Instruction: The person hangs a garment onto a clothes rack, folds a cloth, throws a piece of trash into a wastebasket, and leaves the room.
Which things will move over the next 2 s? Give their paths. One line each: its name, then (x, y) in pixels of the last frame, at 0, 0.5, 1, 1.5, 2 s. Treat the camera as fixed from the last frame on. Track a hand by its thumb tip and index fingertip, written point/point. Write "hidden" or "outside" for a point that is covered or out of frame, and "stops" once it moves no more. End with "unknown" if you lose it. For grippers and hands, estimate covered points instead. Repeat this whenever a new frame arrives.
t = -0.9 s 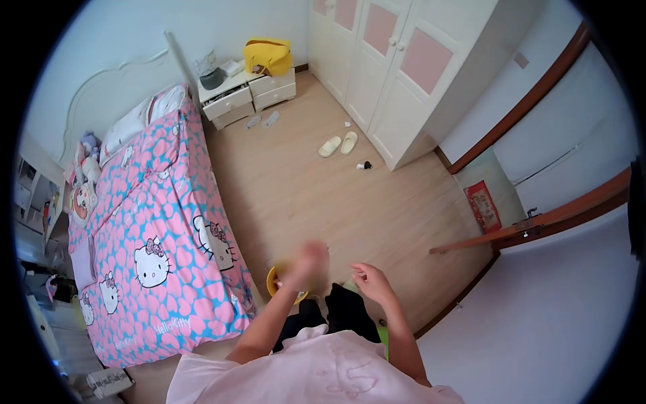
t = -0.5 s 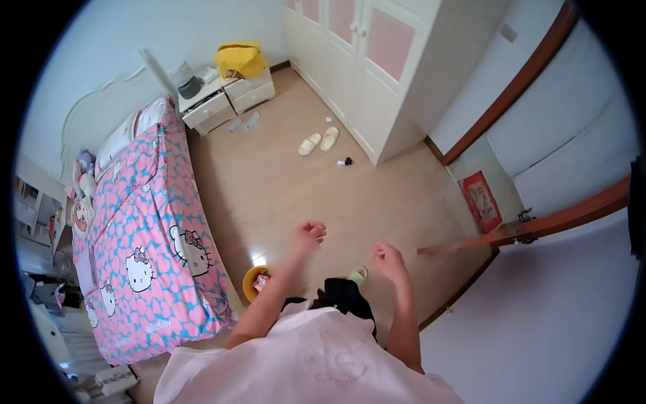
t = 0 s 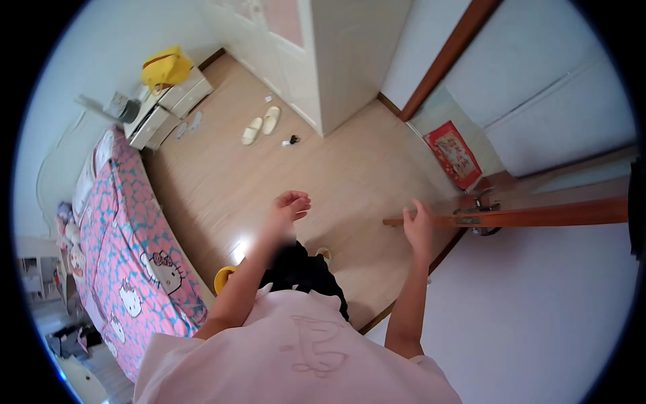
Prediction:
white door curtain panel: (510, 66) (510, 66) (510, 66) (558, 52) (529, 55)
white door curtain panel: (560, 126) (560, 126) (560, 126) (577, 84) (568, 135)
left hand: (303, 199)/(306, 198) (377, 123)/(380, 124) (464, 87)/(465, 89) (539, 79)/(548, 77) (534, 37)/(533, 29)
right hand: (406, 211)/(415, 201) (439, 196)/(455, 191) (464, 161)/(473, 169) (551, 91)/(557, 91) (582, 118)/(590, 123)

